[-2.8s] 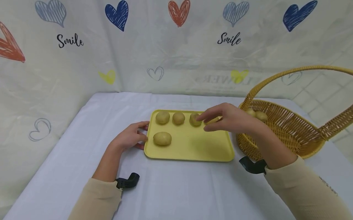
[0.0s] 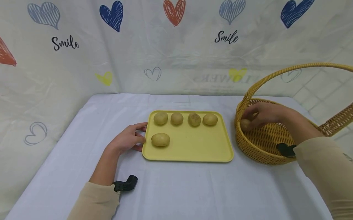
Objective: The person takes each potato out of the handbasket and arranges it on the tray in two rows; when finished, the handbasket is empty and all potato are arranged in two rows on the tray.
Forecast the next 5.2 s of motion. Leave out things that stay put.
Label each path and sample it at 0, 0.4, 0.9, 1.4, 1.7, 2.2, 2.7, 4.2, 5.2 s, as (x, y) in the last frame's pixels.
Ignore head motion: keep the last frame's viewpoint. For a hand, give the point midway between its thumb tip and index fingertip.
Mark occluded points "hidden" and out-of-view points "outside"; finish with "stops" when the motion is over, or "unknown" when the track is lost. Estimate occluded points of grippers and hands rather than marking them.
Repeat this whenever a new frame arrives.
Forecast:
brownish round potato: (245, 125) (247, 126) (247, 126) (249, 124) (251, 121) (255, 120) (252, 120) (219, 123) (193, 127)
right hand: (248, 124) (248, 125) (249, 125) (253, 122) (257, 119) (263, 118) (260, 117) (226, 121) (198, 125)

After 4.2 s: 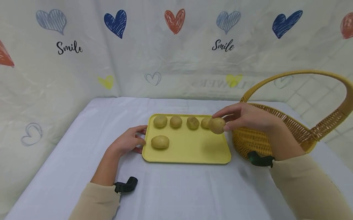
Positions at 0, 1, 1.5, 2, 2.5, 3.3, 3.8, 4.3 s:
brownish round potato: (217, 125) (192, 129) (185, 136) (182, 139) (178, 144) stops
right hand: (223, 124) (197, 128) (189, 136) (185, 139) (183, 141) (187, 132) (198, 122) (215, 115)

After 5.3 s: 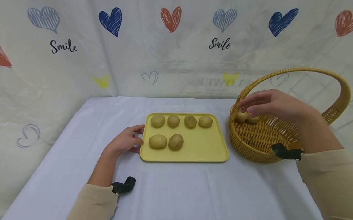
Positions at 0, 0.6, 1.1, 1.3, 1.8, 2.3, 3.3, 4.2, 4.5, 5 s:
pale round potato: (241, 116) (241, 116) (241, 116) (241, 116) (241, 116) (241, 116) (250, 112) (253, 113) (250, 116) (240, 120)
right hand: (249, 108) (253, 106) (255, 107) (253, 111) (245, 114) (245, 114) (256, 109) (260, 110) (257, 113) (247, 118)

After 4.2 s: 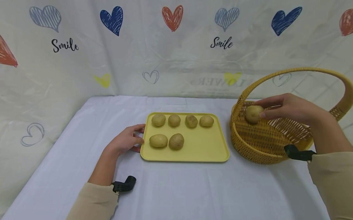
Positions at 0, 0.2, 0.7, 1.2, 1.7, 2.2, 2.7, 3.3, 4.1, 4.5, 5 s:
pale round potato: (254, 114) (252, 116) (241, 120) (227, 123) (211, 127) (200, 132) (196, 141) (195, 141) (196, 141) (194, 143) (192, 142)
right hand: (262, 110) (259, 113) (249, 118) (234, 121) (218, 124) (206, 131) (201, 137) (201, 138) (200, 139) (197, 140) (201, 135)

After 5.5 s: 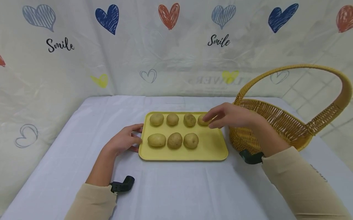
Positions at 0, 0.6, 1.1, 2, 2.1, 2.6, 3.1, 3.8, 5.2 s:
right hand: (211, 124) (229, 114) (248, 110) (258, 107) (258, 108) (256, 114) (254, 116) (256, 111) (256, 113)

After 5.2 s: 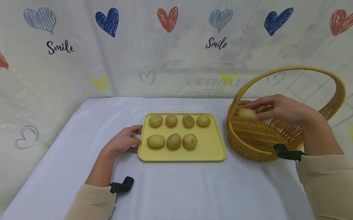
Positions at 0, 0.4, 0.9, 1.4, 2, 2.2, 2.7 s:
small oval potato: (247, 114) (243, 116) (234, 121) (221, 128) (210, 137) (208, 139) hidden
right hand: (253, 114) (250, 116) (241, 121) (228, 129) (216, 137) (215, 139) unknown

